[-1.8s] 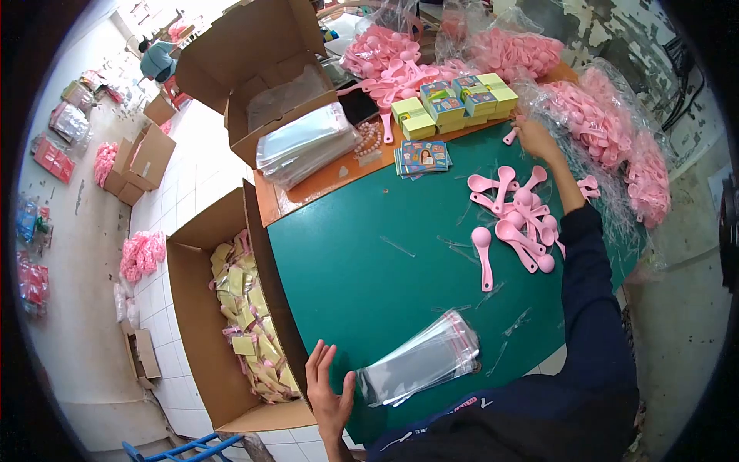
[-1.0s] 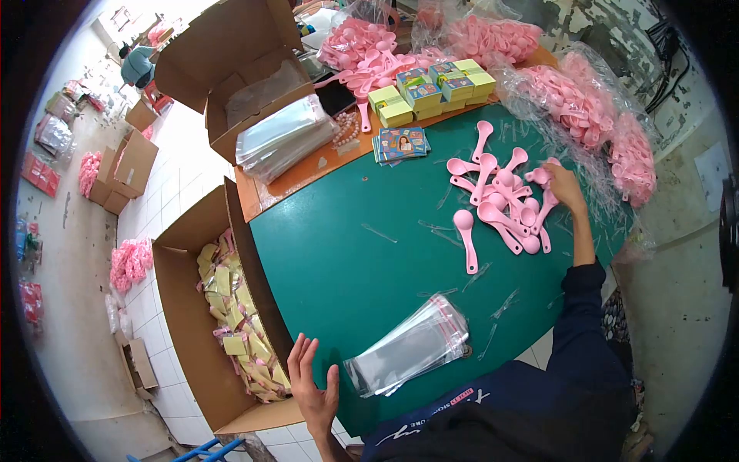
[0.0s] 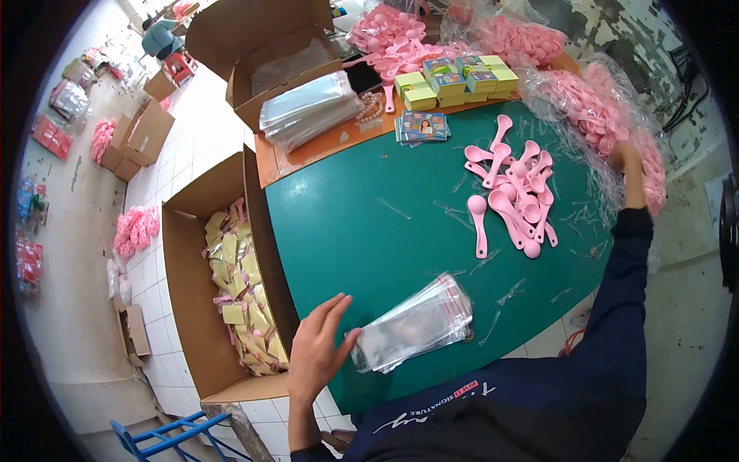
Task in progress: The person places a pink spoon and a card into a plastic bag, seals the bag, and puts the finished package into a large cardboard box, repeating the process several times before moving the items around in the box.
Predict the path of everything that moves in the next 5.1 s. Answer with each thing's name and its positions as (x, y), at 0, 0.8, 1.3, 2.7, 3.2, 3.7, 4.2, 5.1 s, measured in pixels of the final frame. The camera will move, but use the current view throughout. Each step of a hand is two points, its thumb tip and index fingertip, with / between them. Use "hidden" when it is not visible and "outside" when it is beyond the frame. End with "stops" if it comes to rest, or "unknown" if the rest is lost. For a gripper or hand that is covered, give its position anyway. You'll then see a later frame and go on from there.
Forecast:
pink plastic spoon: (479, 224) (480, 219) (469, 285) (373, 227) (356, 237) (371, 236) (373, 248) (364, 251)
clear plastic bag: (413, 322) (423, 322) (408, 324) (365, 226) (348, 225) (371, 220) (384, 231) (375, 235)
picture card with yellow back: (424, 125) (424, 125) (424, 125) (424, 125) (425, 125) (397, 197) (396, 221) (391, 224)
left hand: (355, 331)/(347, 302) (424, 312)/(423, 299) (415, 305)/(411, 298) (345, 198)/(375, 202) (320, 189)/(348, 196) (352, 195)/(369, 203) (372, 207)/(378, 201) (360, 207)/(359, 212)
right hand: (610, 149)/(608, 145) (482, 246)/(491, 235) (496, 279)/(486, 274) (424, 126)/(413, 108) (440, 117)/(439, 107) (418, 169)/(412, 161) (400, 209)/(403, 194) (409, 209)/(415, 191)

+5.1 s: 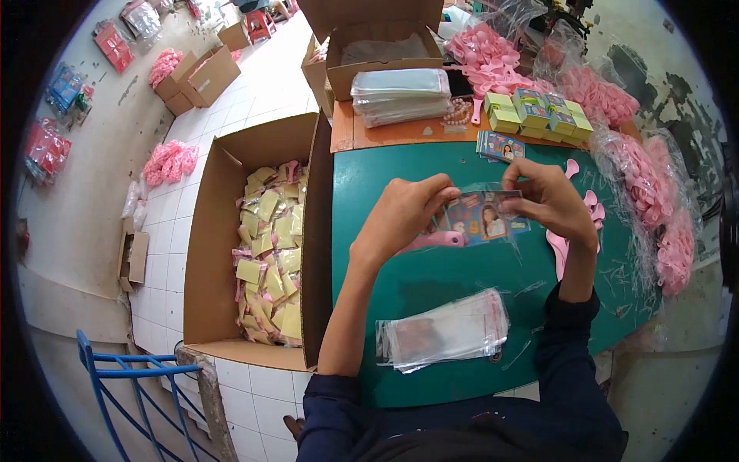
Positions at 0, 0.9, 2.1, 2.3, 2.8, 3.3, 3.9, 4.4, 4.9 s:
clear plastic bag: (464, 222) (453, 224) (418, 208) (418, 211) (417, 220) (426, 220) (422, 212) stops
picture card with yellow back: (476, 218) (460, 220) (419, 188) (418, 192) (417, 200) stops
left hand: (453, 192)/(447, 198) (450, 195)/(438, 183) (401, 242)/(392, 213) (403, 242)/(393, 213) (404, 239)/(412, 222) (405, 246)/(415, 233) (413, 237)/(409, 236) (408, 229)/(401, 228) (407, 230)/(401, 214)
right hand: (500, 208)/(509, 193) (473, 221)/(475, 213) (412, 249)/(413, 238) (414, 255)/(415, 246) (554, 189)/(555, 186) (447, 238)/(445, 228) (441, 231)/(444, 228) (441, 221)/(446, 221) (442, 226)/(436, 206)

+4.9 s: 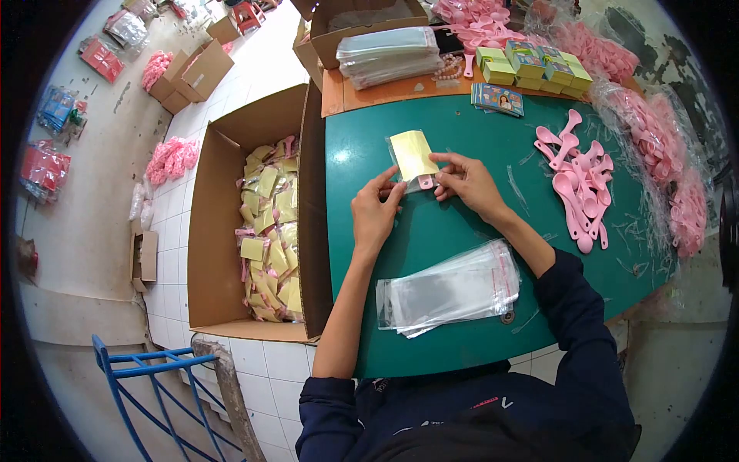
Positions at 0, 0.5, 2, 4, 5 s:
pink plastic spoon: (425, 180) (400, 117) stops
pink plastic spoon: hidden hidden (496, 179) (358, 142) (308, 157)
clear plastic bag: (413, 161) (389, 103) stops
clear plastic bag: hidden (449, 287) (443, 258) (347, 108) (306, 133)
picture card with yellow back: (413, 155) (387, 99) stops
left hand: (402, 183)/(395, 168) (434, 218)/(428, 207) (451, 217)/(447, 201) (265, 83)/(289, 60) (249, 90)/(281, 93)
right hand: (438, 176)/(431, 157) (507, 134)/(499, 124) (525, 134)/(520, 142) (606, 102)/(602, 95) (593, 99)/(594, 91)

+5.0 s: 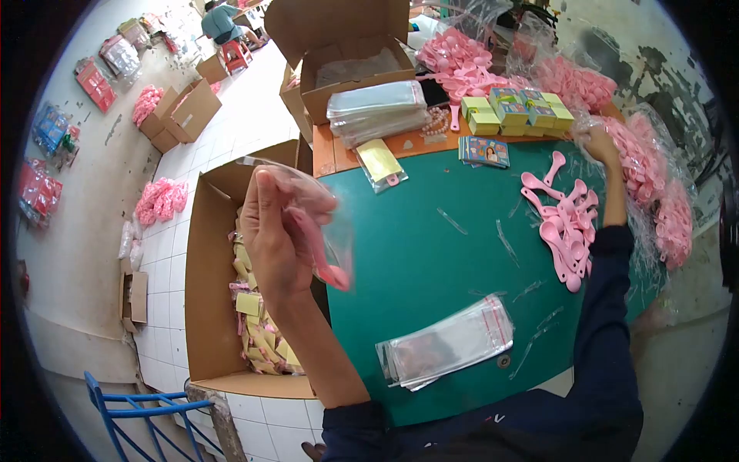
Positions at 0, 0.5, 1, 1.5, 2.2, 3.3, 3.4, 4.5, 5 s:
pink plastic spoon: (318, 248) (345, 248) (391, 245) (399, 252) (446, 228) (427, 255) (427, 254) (427, 256) (439, 264)
clear plastic bag: (314, 225) (345, 230) (395, 234) (410, 238) (448, 214) (415, 249) (415, 249) (416, 247) (425, 255)
picture card with yellow back: (486, 150) (484, 150) (470, 157) (470, 207) (444, 211) (407, 227) (408, 228) (414, 228) (420, 237)
left hand: (253, 178)/(286, 182) (313, 164)/(334, 178) (408, 196)/(420, 191) (431, 214)/(439, 215) (425, 238)/(409, 168) (407, 275)/(383, 244) (407, 276)/(388, 246) (405, 274)/(409, 260) (418, 277)/(414, 270)
right hand: (575, 138)/(576, 129) (497, 151)/(502, 141) (491, 155)/(484, 137) (491, 187)/(482, 169) (480, 200)/(475, 191) (422, 251)/(414, 232) (425, 268)/(416, 250) (553, 204)/(554, 178) (447, 270)/(448, 262)

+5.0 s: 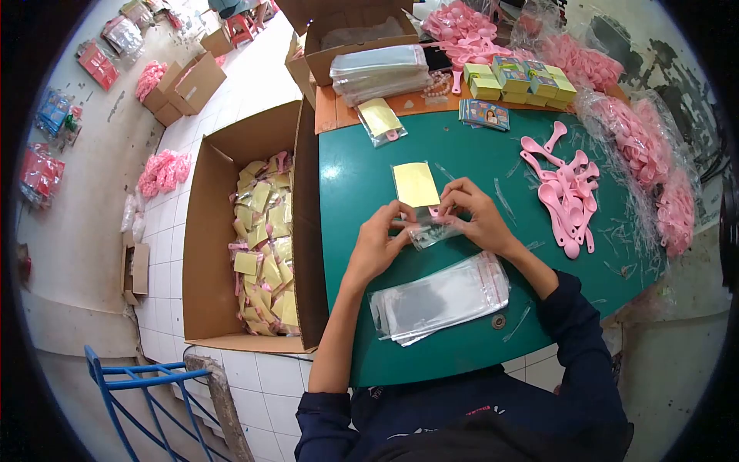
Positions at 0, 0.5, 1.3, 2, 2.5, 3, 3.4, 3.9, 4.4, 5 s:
pink plastic spoon: (434, 213) (433, 213) (385, 192) stops
pink plastic spoon: hidden (540, 151) (536, 150) (506, 195) (500, 217) (474, 215) (441, 243) (436, 247) (423, 254) (423, 253)
clear plastic bag: (420, 202) (415, 192) (380, 168) stops
clear plastic bag: hidden hidden (445, 295) (445, 295) (435, 282) (448, 249) (438, 232) (447, 231) (432, 240) (428, 240)
picture card with yellow back: (416, 185) (413, 188) (380, 163) stops
picture card with yellow back: (486, 113) (486, 113) (486, 113) (486, 113) (486, 113) (486, 113) (486, 113) (493, 113) (473, 197) (468, 190)
left hand: (413, 225)/(409, 218) (409, 221)/(398, 222) (437, 237)/(426, 222) (461, 265)/(452, 251) (450, 250)/(445, 243) (444, 225)/(448, 211) (426, 212)/(445, 220) (419, 216)/(444, 220) (417, 208)/(433, 217) (415, 209)/(431, 215)
right hand: (442, 220)/(444, 212) (441, 204)/(442, 203) (529, 151)/(533, 147) (536, 158)/(536, 153) (522, 183)/(523, 176) (503, 183)/(503, 176) (475, 172)/(469, 173) (505, 108)/(515, 102) (488, 176)/(490, 161) (489, 185)/(490, 166)

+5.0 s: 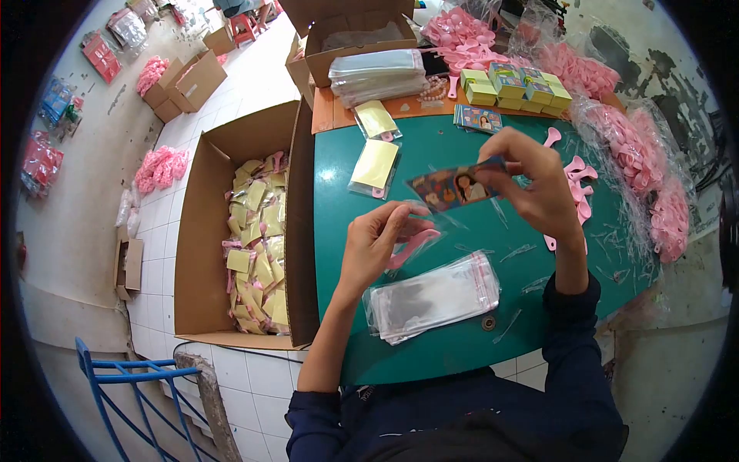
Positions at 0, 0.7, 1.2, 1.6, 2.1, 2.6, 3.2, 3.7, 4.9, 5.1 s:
pink plastic spoon: (412, 247) (432, 263) (454, 220) (428, 211) (428, 214) (428, 219) (428, 224) (441, 210) (431, 204) (402, 177)
clear plastic bag: (374, 169) (374, 169) (374, 169) (374, 169) (374, 169) (374, 169) (374, 169) (374, 169) (374, 169) (348, 149)
clear plastic bag: (418, 237) (435, 247) (446, 206) (433, 197) (416, 199) (415, 204) (415, 212) (425, 199) (418, 185) (395, 157)
picture card with yellow back: (374, 163) (374, 163) (374, 163) (374, 163) (374, 163) (374, 163) (374, 163) (374, 163) (374, 163) (348, 147)
picture card with yellow back: (457, 186) (444, 233) (439, 200) (419, 188) (416, 180) (416, 187) (413, 193) (421, 188) (414, 179) (393, 151)
left hand: (406, 206)/(422, 213) (433, 239)/(411, 184) (412, 220)/(397, 178) (397, 206)/(380, 171) (409, 224)/(395, 202) (405, 221)/(400, 198) (402, 230)/(423, 226) (411, 234)/(416, 225) (402, 213)/(396, 185) (377, 174)/(375, 152)
right hand: (479, 182)/(480, 164) (458, 226)/(462, 214) (473, 199)/(474, 192) (474, 197)/(459, 189) (435, 234)/(429, 212) (421, 251)/(422, 240) (545, 164)/(547, 153) (448, 221)/(449, 211) (466, 191)/(460, 180) (535, 152)/(533, 146)

